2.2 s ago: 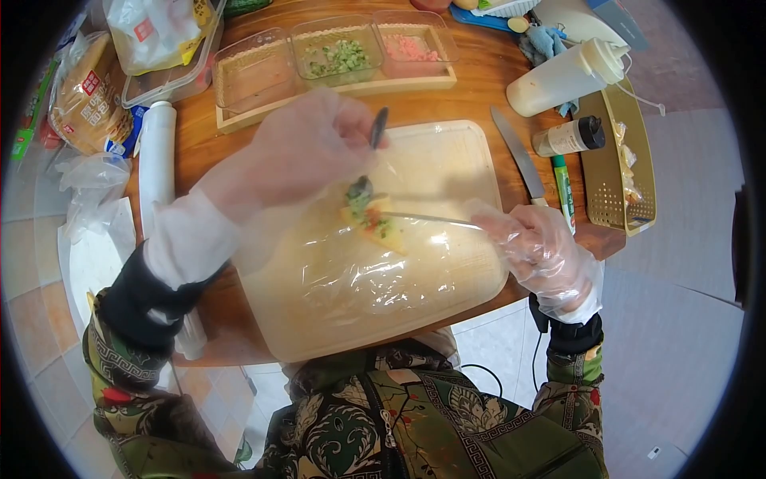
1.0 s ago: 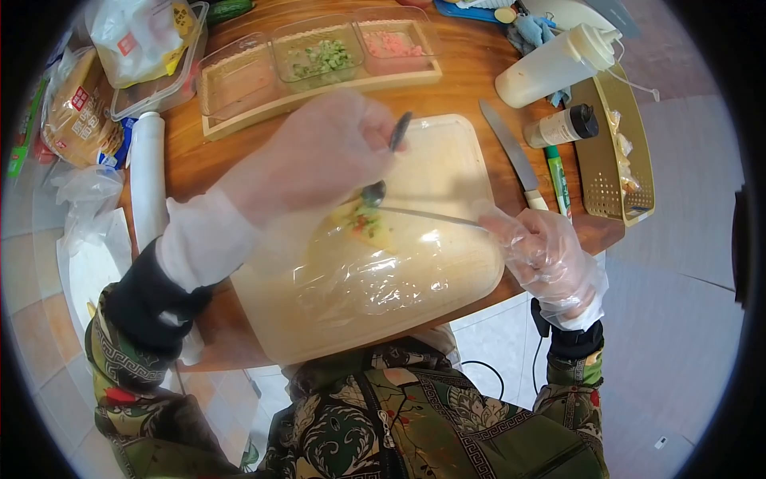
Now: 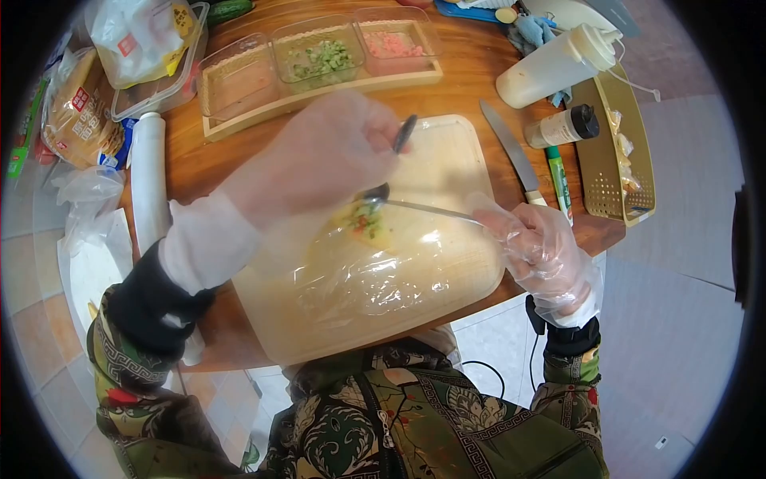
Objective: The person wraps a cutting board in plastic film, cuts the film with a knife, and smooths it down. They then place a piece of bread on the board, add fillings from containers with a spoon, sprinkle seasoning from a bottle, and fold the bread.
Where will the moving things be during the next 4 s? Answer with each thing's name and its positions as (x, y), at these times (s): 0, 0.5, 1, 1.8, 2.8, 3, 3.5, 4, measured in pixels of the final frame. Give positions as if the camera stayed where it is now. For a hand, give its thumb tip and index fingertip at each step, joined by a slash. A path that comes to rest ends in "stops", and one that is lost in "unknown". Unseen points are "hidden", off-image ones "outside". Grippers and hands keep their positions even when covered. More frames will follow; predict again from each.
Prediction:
small metal spoon: (390, 165) (389, 164) (387, 157) (375, 159) (354, 163) stops
metal table knife: (455, 214) (453, 219) (442, 219) (446, 215) (450, 230) (453, 234) stops
left hand: (391, 164)/(386, 148) (393, 165)/(389, 147) (392, 155)/(382, 137) (378, 160)/(367, 140) (357, 158)/(354, 148) (359, 159)/(356, 149) (359, 156)/(357, 143) (355, 147)/(348, 139)
right hand: (502, 237)/(481, 215) (505, 241)/(485, 221) (497, 241)/(489, 231) (500, 236)/(486, 218) (507, 247)/(490, 231) (509, 250)/(493, 235) stops

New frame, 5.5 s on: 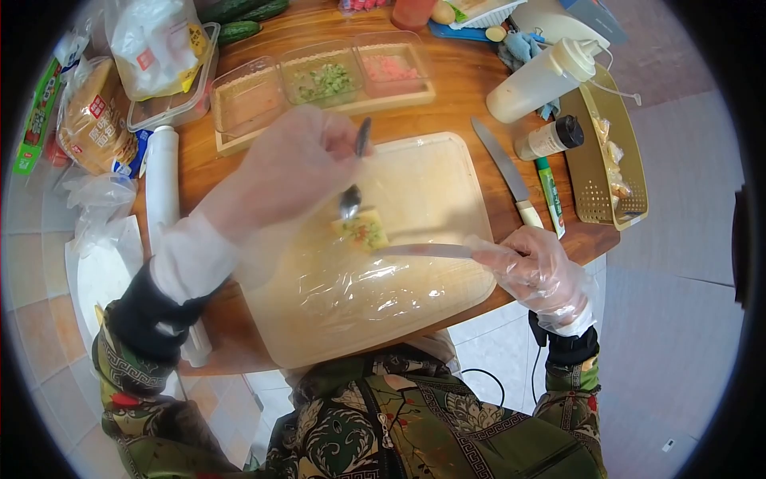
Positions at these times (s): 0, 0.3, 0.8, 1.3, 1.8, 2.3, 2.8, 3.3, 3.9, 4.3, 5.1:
small metal spoon: (357, 170) (355, 169) (356, 166) (355, 166) (353, 163) (351, 163) (354, 165) (340, 115) (318, 42) (310, 51) (387, 37)
metal table knife: (448, 250) (450, 250) (452, 248) (452, 249) (450, 233) (441, 224) (447, 227) (444, 238) (437, 211) (439, 199) (451, 190)
left hand: (357, 166)/(351, 156) (359, 164)/(351, 154) (363, 162)/(355, 151) (363, 161)/(350, 148) (365, 159)/(352, 150) (359, 160)/(351, 151) (361, 160)/(354, 152) (348, 103)/(337, 103) (323, 37)/(305, 48) (312, 39)/(305, 49) (407, 31)/(400, 38)
right hand: (499, 261)/(478, 251) (503, 264)/(480, 252) (501, 264)/(481, 253) (496, 266)/(481, 255) (498, 257)/(480, 242) (487, 252)/(468, 235) (492, 258)/(476, 241) (494, 263)/(481, 249) (491, 232)/(470, 213) (495, 222)/(474, 200) (504, 212)/(489, 186)

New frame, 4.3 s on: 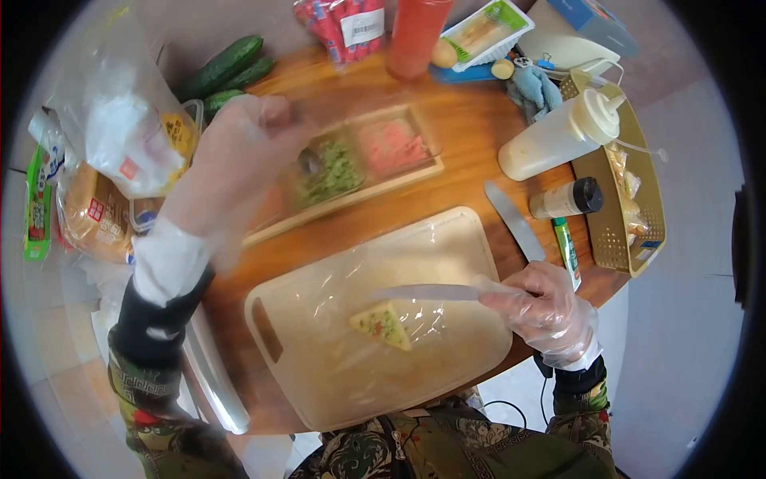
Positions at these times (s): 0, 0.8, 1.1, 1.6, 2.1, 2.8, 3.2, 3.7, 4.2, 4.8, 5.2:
small metal spoon: (300, 144) (384, 108) (387, 114) (393, 116) (402, 119) (368, 200) (348, 297) (345, 302) (346, 300) (347, 297) (356, 292)
metal table knife: (451, 292) (463, 286) (463, 281) (468, 279) (470, 281) (483, 295) (457, 323) (447, 327) (445, 324) (448, 320) (456, 316)
spoonful of pink diced ham: hidden hidden hidden hidden (424, 140) (397, 230) (371, 325) (363, 328) (364, 326) (364, 324) (372, 322)
left hand: (300, 130)/(295, 139) (406, 100)/(399, 105) (411, 112)/(396, 119) (400, 107)/(388, 118) (392, 97)/(392, 109) (343, 177)/(343, 194) (341, 281)/(326, 282) (343, 289)/(327, 294) (335, 287)/(329, 293) (338, 284)/(329, 290) (349, 277)/(331, 280)
right hand: (507, 308)/(486, 297) (516, 296)/(500, 284) (515, 294)/(499, 279) (516, 299)/(502, 279) (520, 303)/(505, 288) (538, 307)/(523, 300) (516, 339)/(497, 334) (507, 344)/(481, 340) (505, 340)/(483, 336) (509, 339)/(485, 333) (514, 339)/(493, 332)

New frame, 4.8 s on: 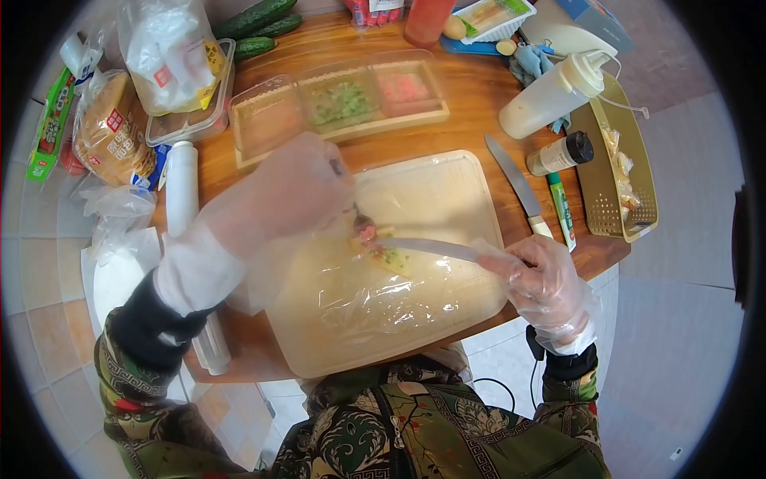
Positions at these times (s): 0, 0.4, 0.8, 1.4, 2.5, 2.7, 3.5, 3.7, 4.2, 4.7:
small metal spoon: (353, 204) (362, 201) (370, 203) (375, 198) (360, 205) stops
spoonful of pink diced ham: (367, 234) (374, 233) (377, 238) (380, 243) (373, 249) stops
left hand: (347, 186)/(336, 197) (358, 182)/(339, 189) (366, 182)/(349, 190) (373, 178)/(355, 180) (359, 181)/(340, 185) (361, 181)/(343, 182) (360, 180)/(344, 179) (357, 179)/(340, 179) (355, 180)/(339, 179) (361, 181)/(346, 181)
right hand: (509, 276)/(487, 259) (514, 274)/(495, 257) (511, 277)/(494, 261) (512, 275)/(495, 260) (499, 278)/(478, 261) (499, 278)/(476, 258) (496, 274)/(471, 252) stops

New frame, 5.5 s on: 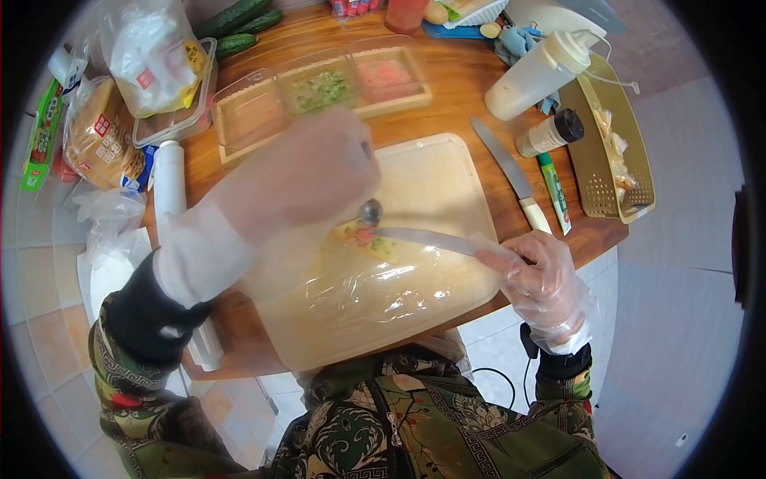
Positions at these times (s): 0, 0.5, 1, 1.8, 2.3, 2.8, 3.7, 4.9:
small metal spoon: (369, 190) (366, 191) (364, 188) (316, 218) (326, 228) (329, 217) (316, 207) (304, 225)
metal table knife: (449, 242) (448, 247) (448, 245) (432, 265) (434, 261) (436, 259) (427, 259) (413, 284)
left hand: (370, 166)/(353, 167) (363, 166)/(350, 166) (360, 164)/(347, 166) (310, 194)/(299, 201) (320, 209)/(312, 211) (325, 194)/(315, 204) (309, 182)/(295, 191) (290, 202)/(289, 215)
right hand: (504, 269)/(482, 253) (504, 274)/(484, 256) (505, 272)/(481, 251) (497, 286)/(467, 272) (498, 286)/(472, 271) (501, 286)/(472, 267) (493, 288)/(463, 267) (468, 319)/(455, 293)

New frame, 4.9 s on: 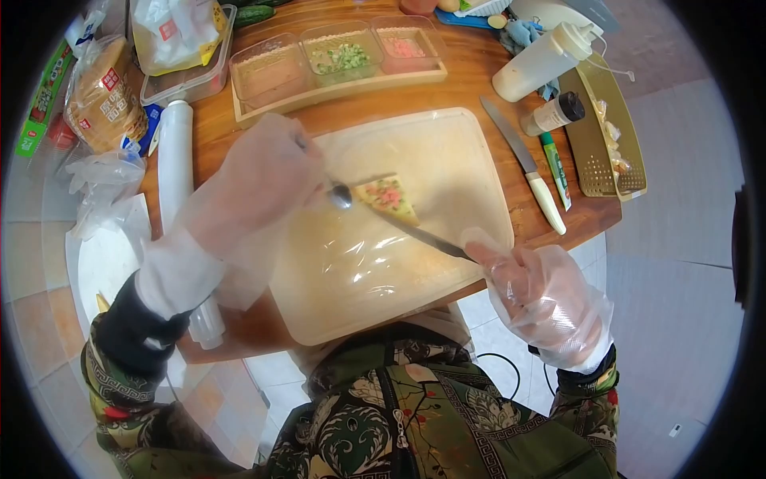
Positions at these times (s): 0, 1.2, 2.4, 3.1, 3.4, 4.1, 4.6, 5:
small metal spoon: (327, 178) (332, 184) (330, 190) (330, 190) (333, 179) (337, 167) (353, 165) (351, 165)
metal table knife: (437, 242) (424, 248) (422, 251) (417, 259) (433, 245) (453, 236) (450, 237) (458, 242)
left hand: (315, 153)/(311, 169) (302, 208)/(288, 206) (312, 164)/(308, 177) (309, 174)/(307, 179) (293, 173)/(302, 172) (314, 153)/(309, 157) (325, 172)/(323, 168) (341, 154)/(327, 151)
right hand: (493, 277)/(480, 250) (489, 295)/(468, 241) (478, 300)/(460, 244) (474, 302)/(459, 253) (496, 287)/(483, 251) (513, 275)/(504, 255) (504, 276)/(494, 242) (507, 279)/(501, 249)

